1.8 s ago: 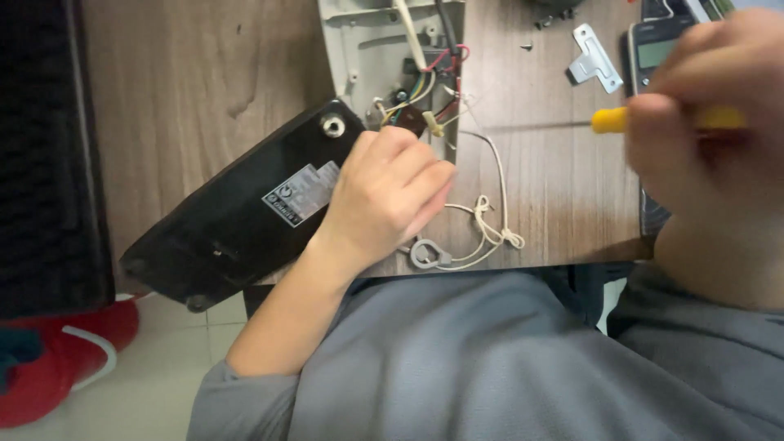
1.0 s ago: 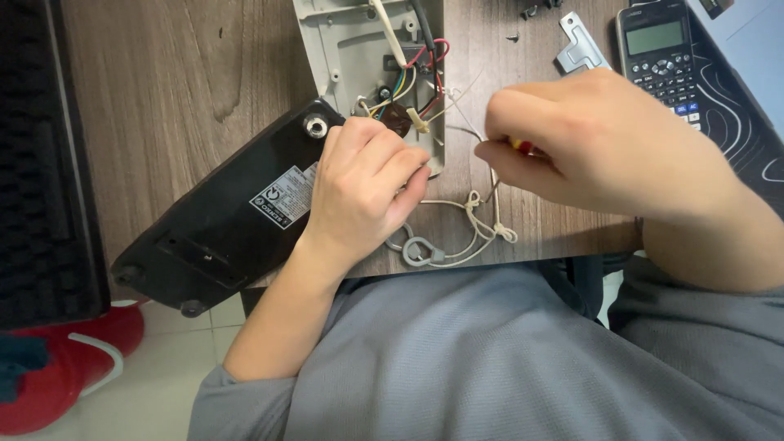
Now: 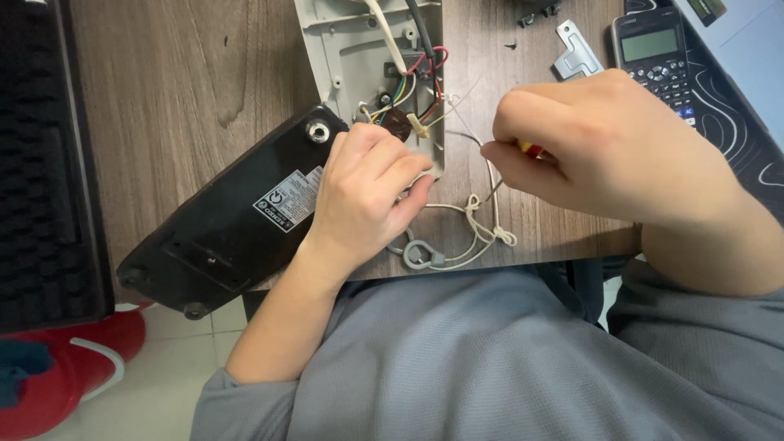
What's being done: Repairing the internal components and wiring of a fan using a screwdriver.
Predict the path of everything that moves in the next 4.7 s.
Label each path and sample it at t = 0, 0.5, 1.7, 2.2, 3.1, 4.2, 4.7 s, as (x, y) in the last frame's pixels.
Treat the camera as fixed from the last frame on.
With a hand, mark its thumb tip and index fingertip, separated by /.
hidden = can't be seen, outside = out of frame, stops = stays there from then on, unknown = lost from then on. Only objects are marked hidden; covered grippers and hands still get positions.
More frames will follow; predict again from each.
yellow-handled screwdriver: (526, 148) (494, 158) (513, 157) (519, 168) (543, 166) (467, 135) (469, 131)
left hand: (427, 165)/(420, 169) (426, 167)/(421, 168) (430, 170)/(422, 170) (444, 215)/(445, 182) (442, 181)/(411, 192) (377, 113)/(380, 125) (379, 104)/(384, 121)
right hand: (498, 138)/(528, 149) (466, 149)/(507, 152) (484, 142)/(524, 153) (499, 136)/(536, 155) (555, 142)/(585, 166) (473, 164)/(488, 135) (473, 153)/(493, 129)

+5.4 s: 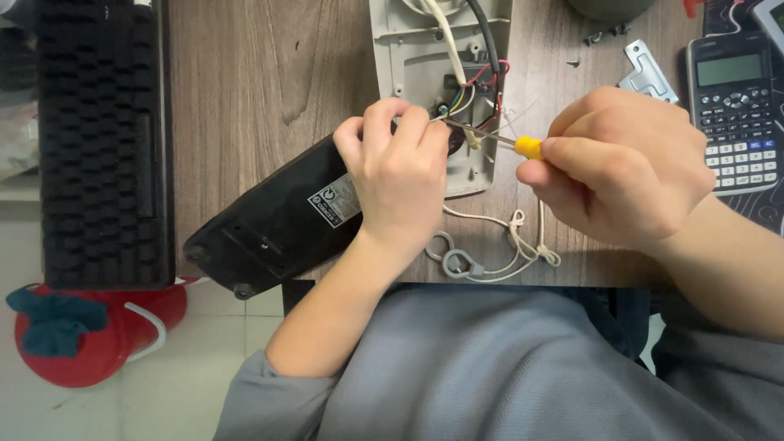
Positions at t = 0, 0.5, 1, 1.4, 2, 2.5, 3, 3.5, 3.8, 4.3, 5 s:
yellow-handled screwdriver: (527, 147) (529, 146) (531, 145) (532, 147) (545, 146) (554, 158) (526, 164) (522, 164) (521, 171) (476, 179) (484, 163)
left hand: (423, 121)/(431, 149) (423, 132)/(433, 145) (423, 129)/(435, 145) (437, 126)/(431, 131) (445, 130)/(431, 126) (442, 133)/(430, 130) (430, 125)/(429, 127) stops
right hand: (527, 169)/(545, 144) (528, 166)/(540, 141) (525, 166)/(538, 145) (525, 169)/(540, 150) (548, 172)/(562, 149) (560, 182)/(581, 164) (530, 187)/(549, 167) (527, 186)/(546, 169) (525, 185)/(570, 198) (499, 198)/(479, 185) (492, 181)/(477, 128)

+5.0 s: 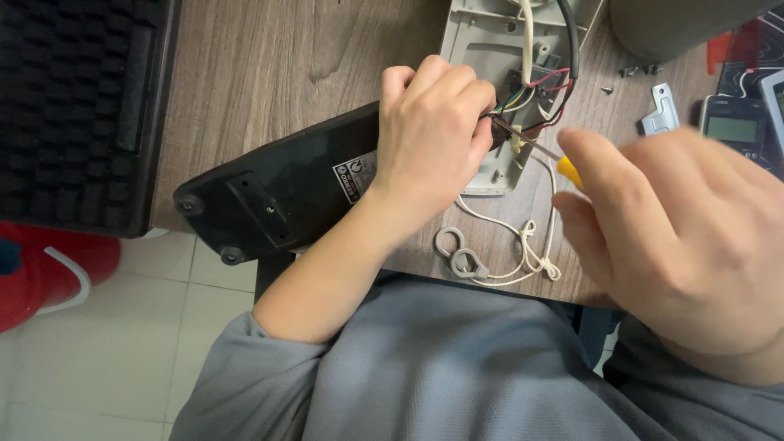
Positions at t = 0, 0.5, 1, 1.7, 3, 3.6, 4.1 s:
yellow-handled screwdriver: (567, 168) (517, 139) (522, 135) (567, 199) (547, 133) (555, 145) (549, 135)
right hand: (574, 188)/(567, 130) (567, 200)/(554, 128) (594, 190)/(549, 140) (582, 202)/(526, 185) (567, 183)/(570, 165) (558, 180)/(585, 174) (559, 191)/(569, 168)

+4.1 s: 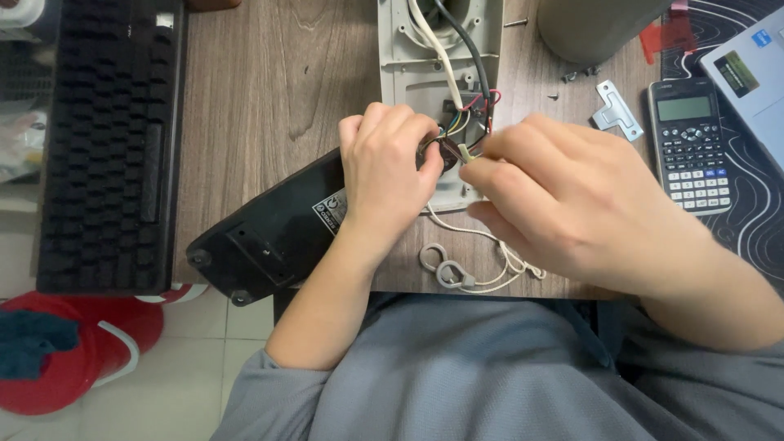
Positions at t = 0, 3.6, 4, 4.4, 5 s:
yellow-handled screwdriver: (456, 151) (630, 32) (680, 92) (675, 97) (668, 98)
left hand: (431, 142)/(432, 142) (442, 133)/(442, 134) (439, 131)/(441, 116) (467, 123)/(466, 93) (466, 114)/(459, 85)
right hand: (476, 195)/(477, 174) (619, 60)/(599, 51) (577, 97)/(562, 91) (584, 90)/(560, 97) (576, 89)/(563, 95)

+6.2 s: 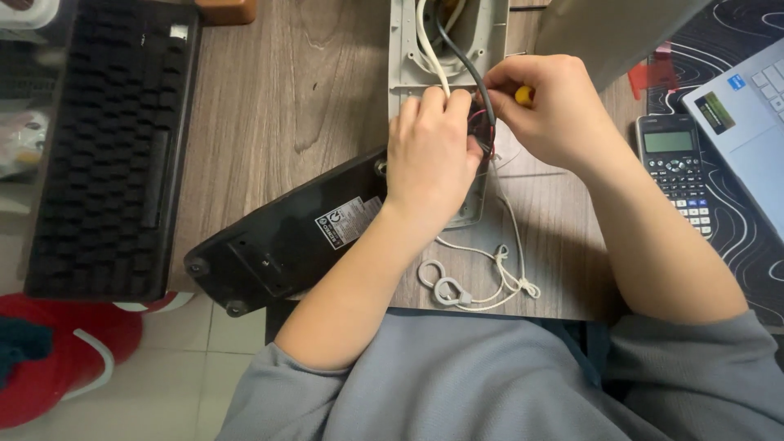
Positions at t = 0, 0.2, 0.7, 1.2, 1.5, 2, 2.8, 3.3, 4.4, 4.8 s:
yellow-handled screwdriver: (524, 96) (524, 101) (523, 98) (523, 93) (520, 95) (523, 94) (617, 105) (594, 101) (550, 120) (547, 126)
right hand: (493, 96)/(490, 101) (494, 99)/(489, 105) (499, 102)/(489, 108) (501, 97)/(494, 100) (504, 102)/(499, 103) (498, 98)/(496, 102) (655, 72)/(641, 30) (630, 79)/(624, 83) (583, 117)/(555, 99) (566, 122)/(564, 113)

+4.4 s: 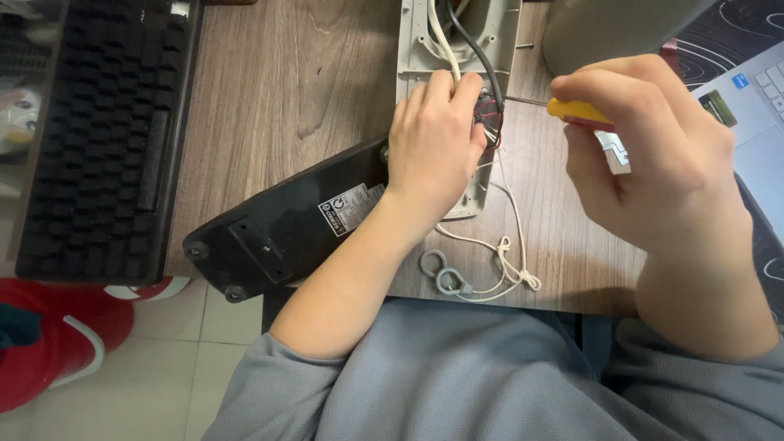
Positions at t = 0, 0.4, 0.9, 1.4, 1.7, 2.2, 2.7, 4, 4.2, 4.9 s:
yellow-handled screwdriver: (560, 108) (556, 114) (550, 119) (541, 132) (551, 126) (548, 123) (558, 115) (545, 116) (543, 114) (559, 118)
right hand: (593, 106)/(566, 86) (575, 111)/(574, 101) (600, 122)/(544, 89) (573, 132)/(531, 104) (566, 134)/(541, 100) (578, 123)/(540, 83) (577, 111)/(553, 68) (529, 121)/(551, 120) (520, 141)/(561, 108) (547, 105)/(553, 129)

